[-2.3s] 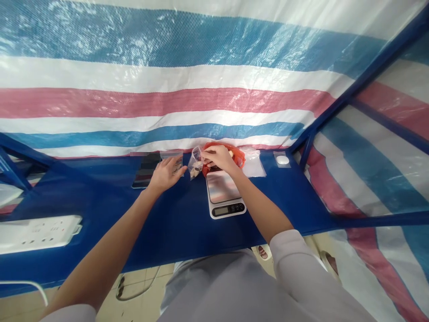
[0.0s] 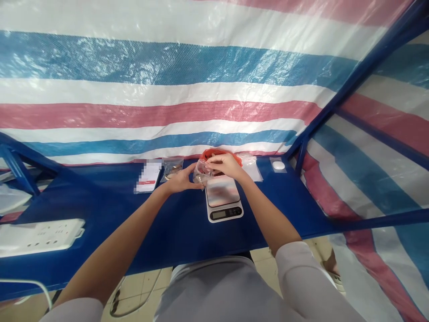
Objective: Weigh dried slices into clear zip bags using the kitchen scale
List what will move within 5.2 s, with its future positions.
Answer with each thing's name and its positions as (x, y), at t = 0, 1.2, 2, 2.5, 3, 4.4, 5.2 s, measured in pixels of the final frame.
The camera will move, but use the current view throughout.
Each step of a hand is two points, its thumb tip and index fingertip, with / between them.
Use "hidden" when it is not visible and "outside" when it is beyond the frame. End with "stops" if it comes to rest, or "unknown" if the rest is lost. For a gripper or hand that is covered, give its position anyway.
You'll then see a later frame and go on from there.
clear zip bag of dried slices: (202, 174) (214, 154) (214, 152) (211, 151) (213, 152) (210, 146) (208, 148)
left hand: (205, 187)/(206, 164) (209, 157)/(206, 149) (209, 150)/(211, 146) (210, 149)/(208, 135) (211, 145)/(208, 145) (208, 137)/(203, 140) (205, 138)/(201, 143)
right hand: (206, 166)/(205, 167) (223, 150)/(221, 153) (225, 152)/(223, 154) (223, 154)/(221, 157) (224, 155)/(220, 156) (223, 153)/(221, 154) (219, 157)/(217, 158)

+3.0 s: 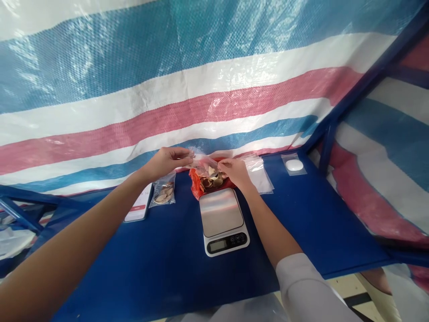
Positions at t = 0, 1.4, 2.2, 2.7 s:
clear zip bag of dried slices: (203, 165) (198, 160) (194, 163) (193, 166)
left hand: (195, 161)/(195, 158) (188, 153)/(186, 154) (183, 156)/(182, 160) (181, 157)/(181, 162)
right hand: (219, 164)/(215, 166) (218, 162)/(215, 164) (212, 170)/(211, 171) (211, 172)/(210, 173)

